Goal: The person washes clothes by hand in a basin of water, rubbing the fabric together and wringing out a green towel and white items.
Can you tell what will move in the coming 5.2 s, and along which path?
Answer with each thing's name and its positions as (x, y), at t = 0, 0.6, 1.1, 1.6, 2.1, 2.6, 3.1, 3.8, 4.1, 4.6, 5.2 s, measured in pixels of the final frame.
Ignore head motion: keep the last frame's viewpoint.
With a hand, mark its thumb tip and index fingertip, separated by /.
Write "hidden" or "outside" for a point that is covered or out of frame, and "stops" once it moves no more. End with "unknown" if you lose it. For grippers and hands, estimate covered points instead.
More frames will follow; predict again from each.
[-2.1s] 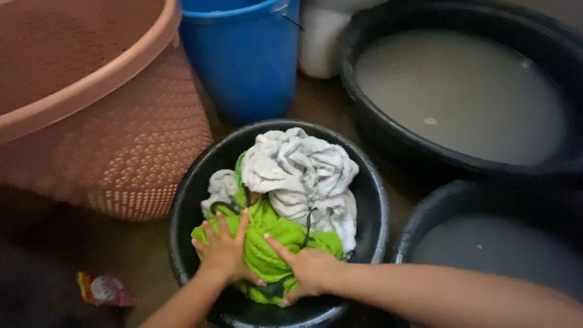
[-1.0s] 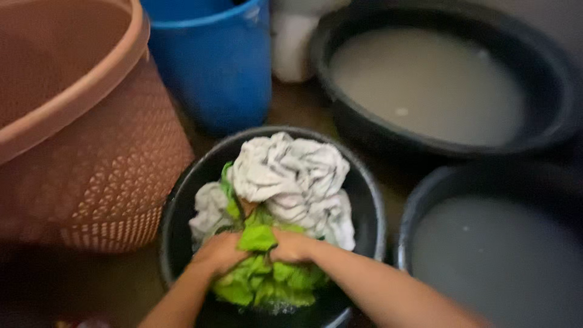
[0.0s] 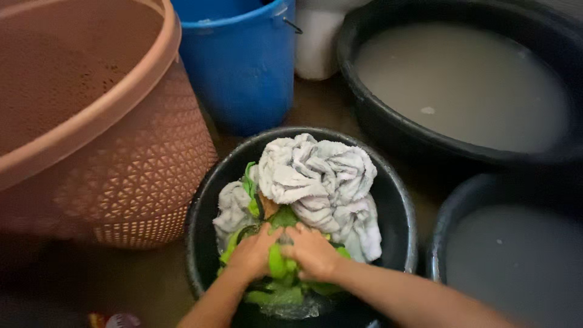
green avocado-print towel: (280, 264) (293, 243) (305, 248) (314, 253) (305, 242) (285, 185) (283, 236) (297, 272) (296, 281) (318, 270) (301, 264)
left hand: (276, 257)/(285, 231) (255, 197)/(266, 188) (280, 231)/(272, 217) (272, 290)/(291, 229) (312, 256)/(300, 228) (223, 107)/(258, 108) (233, 177)/(247, 191) (280, 316)/(292, 255) (280, 280)/(284, 265) (277, 282)/(278, 238) (318, 285)/(299, 291)
right hand: (303, 271)/(285, 255) (349, 226)/(338, 217) (299, 314)/(303, 283) (321, 215)/(306, 201) (321, 182)/(324, 163) (305, 222)/(294, 198) (349, 237)/(321, 208) (329, 320)/(295, 274) (313, 305)/(297, 266) (305, 264)/(296, 240) (359, 177)/(370, 197)

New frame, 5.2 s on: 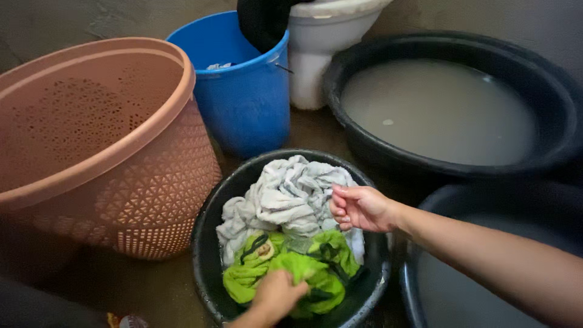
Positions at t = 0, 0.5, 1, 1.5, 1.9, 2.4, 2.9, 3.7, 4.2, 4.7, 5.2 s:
green avocado-print towel: (291, 269) (291, 259) (301, 231) (279, 222) (286, 248) (288, 256) (293, 271) (280, 260) (280, 250) (287, 263) (315, 218)
left hand: (306, 288)/(289, 294) (296, 220)/(284, 246) (253, 164)/(257, 181) (194, 140)/(196, 155) (205, 210)/(188, 208) (271, 312)/(278, 255) (275, 302)/(278, 260) (264, 225)/(270, 242) (271, 303)/(284, 296) (263, 263)/(280, 243) (304, 192)/(294, 173)
right hand: (336, 187)/(346, 204) (298, 277)/(309, 229) (344, 212)/(328, 205) (356, 203)/(332, 194) (371, 158)/(361, 153) (319, 314)/(295, 264) (303, 309)/(288, 278) (311, 238)/(314, 215) (299, 283)/(309, 280) (339, 246)/(344, 238) (312, 261)/(305, 244)

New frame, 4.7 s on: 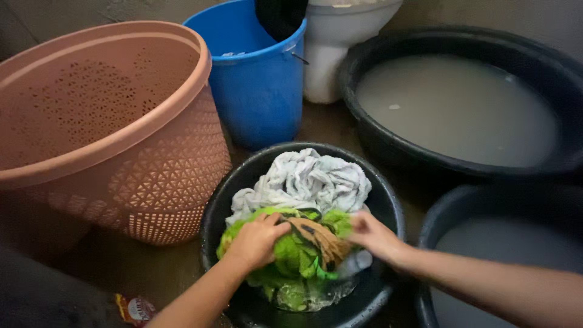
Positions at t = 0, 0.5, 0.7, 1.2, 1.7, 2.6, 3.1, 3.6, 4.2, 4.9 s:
green avocado-print towel: (293, 251) (327, 205) (312, 206) (289, 254) (295, 244) (290, 247) (300, 175) (300, 178) (308, 184) (310, 191)
left hand: (270, 249)/(288, 231) (320, 176)/(311, 156) (271, 185)/(274, 169) (242, 253)/(244, 218) (278, 260)/(286, 224) (277, 241)/(274, 228) (250, 119)/(270, 104) (255, 85)/(267, 85) (285, 175)/(283, 123) (321, 77)/(318, 80)
right hand: (347, 237)/(352, 229) (321, 250)/(312, 233) (362, 233)/(346, 201) (322, 257)/(314, 224) (299, 284)/(282, 272) (313, 239)/(305, 220) (325, 135)/(334, 112) (328, 120)/(321, 97) (301, 49)/(299, 53) (334, 158)/(322, 106)

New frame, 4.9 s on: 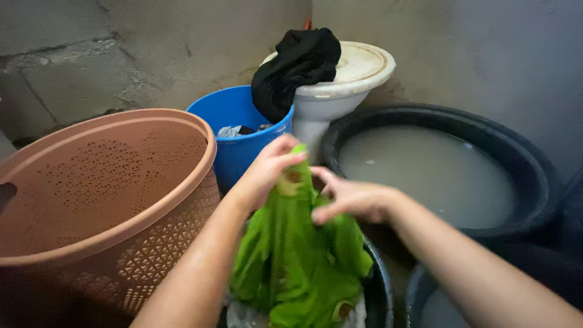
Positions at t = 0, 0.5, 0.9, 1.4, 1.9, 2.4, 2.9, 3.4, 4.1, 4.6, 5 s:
green avocado-print towel: (296, 251) (316, 221) (317, 202) (313, 230) (305, 232) (275, 221) (298, 227) (286, 231) (283, 228) (283, 228) (297, 240)
left hand: (300, 154)/(299, 155) (308, 204)/(304, 175) (251, 151)/(254, 156) (323, 124)/(324, 109) (302, 176)/(307, 169) (233, 121)/(240, 118) (319, 171)/(323, 160) (296, 164)/(304, 167) (286, 163)/(299, 167) (296, 186)/(296, 178) (315, 167)/(323, 172)
right hand: (315, 220)/(304, 174) (325, 136)/(322, 130) (386, 109)/(382, 92) (302, 168)/(303, 144) (309, 165)/(322, 135) (343, 242)/(338, 245) (308, 129)/(297, 115) (299, 219)/(315, 158) (316, 186)/(323, 179) (295, 170)/(311, 149) (315, 197)/(323, 166)

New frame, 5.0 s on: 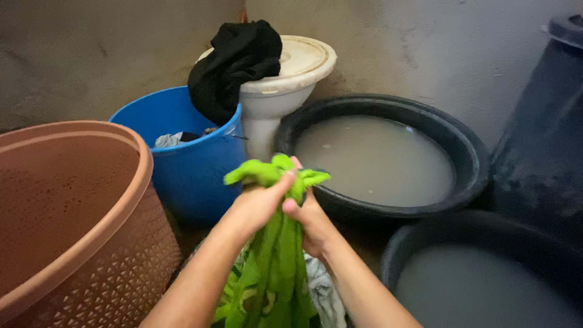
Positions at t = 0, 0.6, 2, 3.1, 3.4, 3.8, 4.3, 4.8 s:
green avocado-print towel: (273, 251) (281, 259) (288, 216) (296, 269) (300, 267) (296, 284) (283, 235) (276, 255)
left hand: (283, 170)/(291, 173) (314, 191)/(290, 188) (295, 162)/(278, 142) (286, 241)/(301, 275) (281, 239)/(274, 220) (286, 261)/(313, 246) (258, 197)/(253, 198) (267, 242)/(286, 255)
right hand: (289, 203)/(291, 167) (276, 206)/(276, 191) (315, 211)/(246, 232) (311, 203)/(288, 212) (314, 202)/(299, 201) (303, 208)/(284, 208) (306, 207)/(291, 203) (270, 258)/(269, 250)

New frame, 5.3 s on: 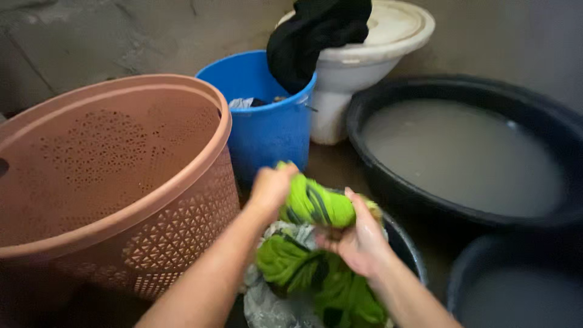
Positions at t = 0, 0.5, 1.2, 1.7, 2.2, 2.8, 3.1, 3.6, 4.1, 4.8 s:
green avocado-print towel: (319, 232) (328, 231) (313, 232) (351, 177) (360, 167) (339, 205) (246, 144) (259, 185) (262, 194) (253, 182)
left hand: (294, 168)/(294, 181) (333, 128)/(336, 139) (295, 131)/(299, 144) (310, 185)/(291, 152) (350, 196)/(343, 177) (368, 251)/(376, 243) (284, 208)/(298, 188) (281, 195)/(291, 192) (273, 160)/(276, 144) (262, 161)/(243, 163)
right hand: (356, 193)/(342, 194) (347, 273)/(299, 227) (310, 249)/(302, 234) (362, 130)/(340, 125) (339, 148)/(332, 150) (339, 187)/(318, 185) (207, 181)/(189, 156) (221, 94)/(229, 100) (254, 231)/(241, 199) (251, 206)/(259, 202)

